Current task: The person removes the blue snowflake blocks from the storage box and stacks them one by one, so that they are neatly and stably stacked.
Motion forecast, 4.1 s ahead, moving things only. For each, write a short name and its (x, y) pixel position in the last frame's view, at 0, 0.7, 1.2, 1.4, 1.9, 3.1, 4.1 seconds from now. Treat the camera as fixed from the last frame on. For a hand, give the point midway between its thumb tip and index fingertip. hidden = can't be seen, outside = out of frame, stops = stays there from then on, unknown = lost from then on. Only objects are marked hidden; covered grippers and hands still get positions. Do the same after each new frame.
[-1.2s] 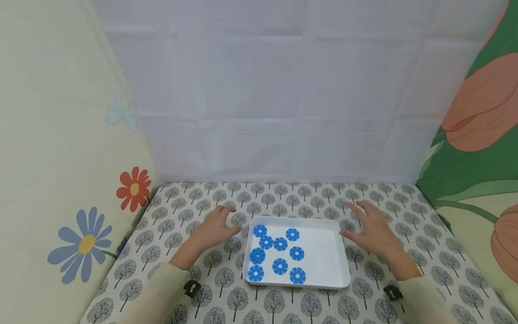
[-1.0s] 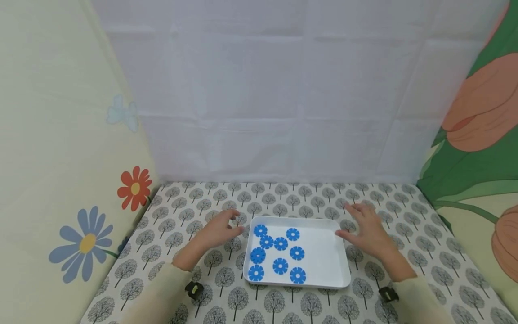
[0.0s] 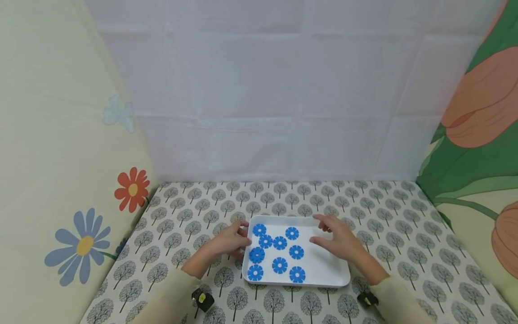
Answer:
blue snowflake block: (296, 252) (296, 252) (296, 252) (296, 252) (296, 252) (320, 236) (349, 226)
right hand: (294, 226) (281, 239) (278, 248) (278, 250) (277, 252) (302, 235) (330, 224)

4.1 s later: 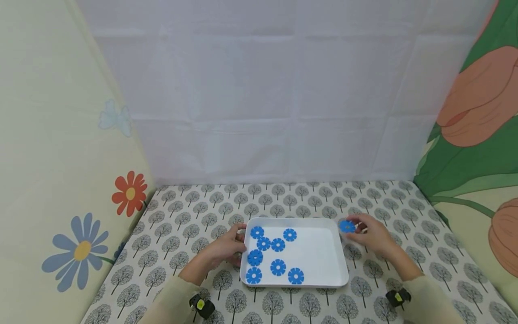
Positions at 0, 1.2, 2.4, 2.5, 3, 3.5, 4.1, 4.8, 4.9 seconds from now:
right hand: (328, 225) (333, 228) (307, 224) (303, 225) (286, 236) (272, 248) (262, 259) (258, 266) (258, 267)

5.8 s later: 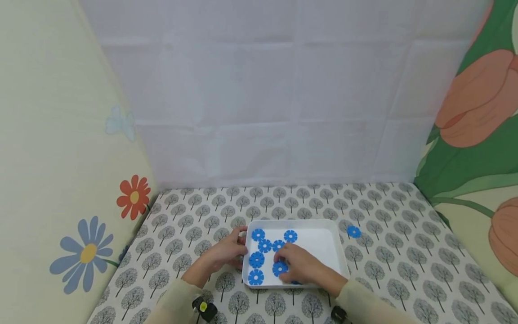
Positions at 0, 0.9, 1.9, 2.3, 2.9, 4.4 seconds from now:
blue snowflake block: (280, 268) (279, 266) (325, 236) (343, 226) (355, 227) (354, 229)
right hand: (260, 269) (259, 267) (305, 236) (323, 226) (334, 225) (332, 225)

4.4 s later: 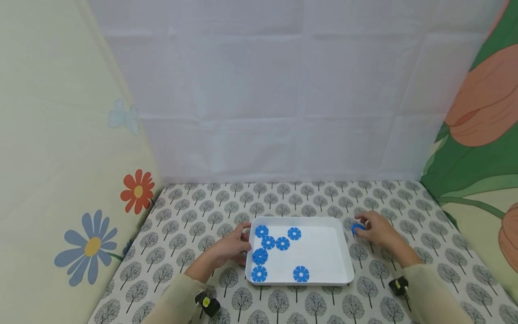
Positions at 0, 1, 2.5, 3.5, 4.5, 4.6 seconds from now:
right hand: (336, 224) (301, 228) (281, 266) (283, 273) stops

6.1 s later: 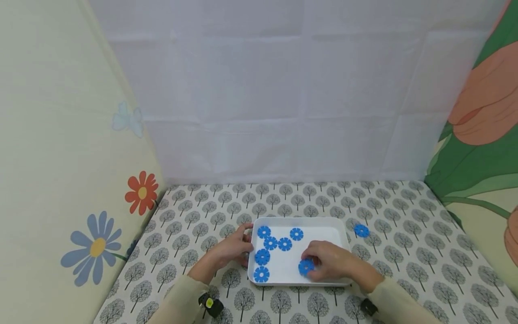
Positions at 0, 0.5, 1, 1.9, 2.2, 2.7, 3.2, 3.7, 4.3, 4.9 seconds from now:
blue snowflake block: (306, 266) (326, 242) (351, 228) (362, 229) stops
right hand: (287, 265) (307, 242) (332, 227) (343, 228) (342, 229) (342, 226) (314, 222) (290, 229) (272, 237) (268, 243)

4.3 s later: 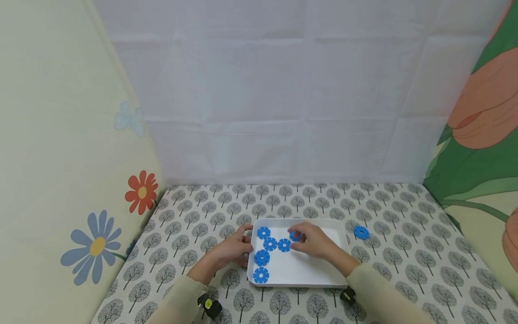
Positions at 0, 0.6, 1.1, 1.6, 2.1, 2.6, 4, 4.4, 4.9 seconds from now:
blue snowflake block: (284, 245) (284, 245) (284, 244) (284, 245) (285, 247) (287, 242) (351, 219) (362, 224) (364, 229)
right hand: (272, 238) (267, 244) (267, 244) (266, 245) (267, 247) (270, 243) (333, 219) (343, 224) (346, 228)

